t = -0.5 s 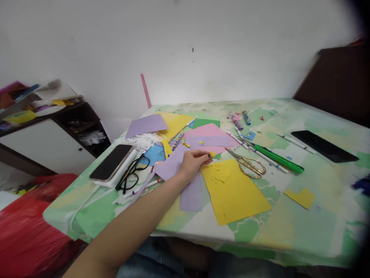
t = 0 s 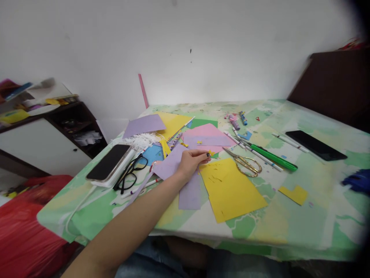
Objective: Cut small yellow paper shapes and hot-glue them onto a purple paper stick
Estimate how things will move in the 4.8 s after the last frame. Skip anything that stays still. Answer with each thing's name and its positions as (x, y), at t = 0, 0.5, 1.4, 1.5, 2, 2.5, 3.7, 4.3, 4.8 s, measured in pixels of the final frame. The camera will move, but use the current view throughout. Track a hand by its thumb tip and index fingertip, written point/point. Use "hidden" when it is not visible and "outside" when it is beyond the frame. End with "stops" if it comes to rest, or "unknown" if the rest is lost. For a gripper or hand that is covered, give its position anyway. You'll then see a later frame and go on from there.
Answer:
small round yellow paper cutout: (211, 153) (194, 161) stops
small yellow paper petal: (199, 142) (199, 142) (234, 191) (239, 201) (245, 210) (240, 208) (236, 199) (231, 203) (232, 198)
small yellow paper petal: hidden (191, 139) (229, 190) (237, 206) (240, 210) (239, 207) (229, 198) (228, 202) (230, 200)
left hand: (211, 155)/(211, 154) (192, 140)/(190, 139) (226, 186)/(226, 185) (231, 205)/(233, 204) (236, 213)/(239, 212) (236, 209)/(243, 210) (224, 210)/(230, 206) (228, 220)/(233, 208) (235, 220)/(234, 205)

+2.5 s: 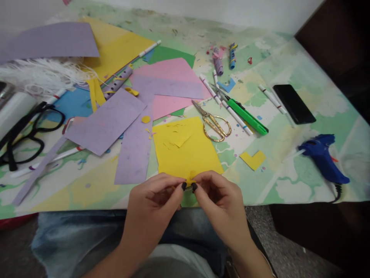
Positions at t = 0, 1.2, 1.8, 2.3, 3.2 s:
small yellow paper petal: (191, 180) (188, 171) (179, 175) (180, 169) (179, 169)
small yellow paper petal: (187, 183) (178, 172) (177, 175) (181, 171) (180, 170)
left hand: (184, 186)/(190, 188) (170, 186)/(178, 180) (176, 192)/(182, 182) (183, 193)/(186, 177) (179, 194)/(185, 176)
right hand: (195, 187)/(193, 188) (199, 169)/(193, 169) (194, 168)/(184, 171) (194, 161)/(189, 160) (190, 161)/(187, 160)

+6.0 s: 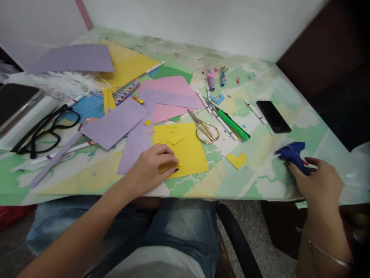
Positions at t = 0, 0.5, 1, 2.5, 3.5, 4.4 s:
blue hot glue gun: (295, 156) (295, 156) (328, 171) (222, 200) (223, 200) (221, 210)
small yellow paper petal: (177, 163) (177, 161) (172, 151) (171, 164) (170, 163) (173, 166)
left hand: (176, 165)/(178, 166) (175, 161)/(179, 164) (171, 152)/(169, 150) (168, 165)/(162, 164) (168, 164)/(163, 164) (171, 166)/(166, 166)
right hand: (288, 164)/(303, 160) (287, 161)/(296, 164) (298, 178)/(310, 170) (217, 216)/(207, 215) (210, 220)/(209, 211) (210, 224)/(205, 217)

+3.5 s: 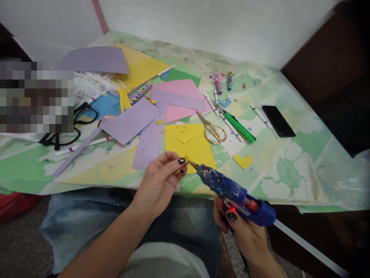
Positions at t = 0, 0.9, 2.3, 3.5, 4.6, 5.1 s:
blue hot glue gun: (234, 195) (235, 201) (280, 164) (282, 167) stops
small yellow paper petal: (186, 159) (188, 161) hidden (185, 170) (226, 160) (223, 159)
right hand: (222, 213)/(219, 206) (225, 213)/(217, 210) (278, 169)/(286, 163) (191, 168)/(184, 166) (228, 159)/(228, 155) (225, 159)/(226, 155)

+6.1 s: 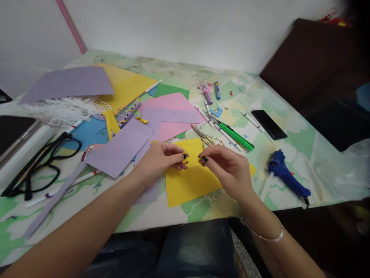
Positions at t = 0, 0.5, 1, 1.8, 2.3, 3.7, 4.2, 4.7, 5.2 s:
small yellow paper petal: (201, 158) (186, 142) (188, 147) (185, 154) (185, 156) (185, 152) stops
small yellow paper petal: (186, 160) (180, 151) (184, 151) (184, 157) (184, 158) (183, 155) stops
left hand: (190, 157)/(189, 156) (183, 150)/(178, 146) (184, 155)/(185, 149) (184, 162)/(191, 155) (184, 163)/(191, 158) (185, 161)/(190, 154) stops
right hand: (206, 158)/(202, 157) (191, 141)/(187, 140) (195, 145)/(188, 143) (191, 154)/(186, 151) (191, 155)/(184, 153) (195, 152)/(187, 157) (195, 153)/(186, 154) stops

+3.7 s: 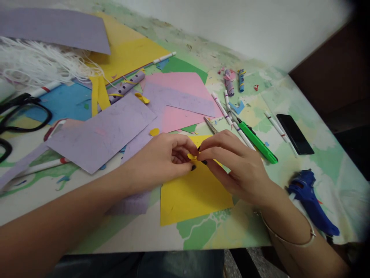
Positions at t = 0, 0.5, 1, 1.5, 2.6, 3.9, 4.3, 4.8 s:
small yellow paper petal: (196, 155) (198, 158) (195, 157) (194, 156) (199, 152) (200, 141) (195, 139) (198, 142)
small yellow paper petal: (191, 157) (192, 157) (191, 156) (190, 155) (192, 156) (194, 144) (190, 142) (193, 144)
left hand: (193, 166)/(201, 158) (193, 166)/(201, 158) (192, 166)/(201, 159) (193, 165)/(201, 159) (194, 166)/(202, 150) (199, 147)/(198, 132) (192, 146)/(193, 129) (193, 148)/(195, 132)
right hand: (210, 158)/(198, 162) (210, 159)/(197, 160) (210, 160)/(196, 164) (208, 161)/(194, 161) (218, 151)/(205, 150) (204, 156)/(201, 145) (215, 150)/(215, 151) (198, 157)/(195, 159)

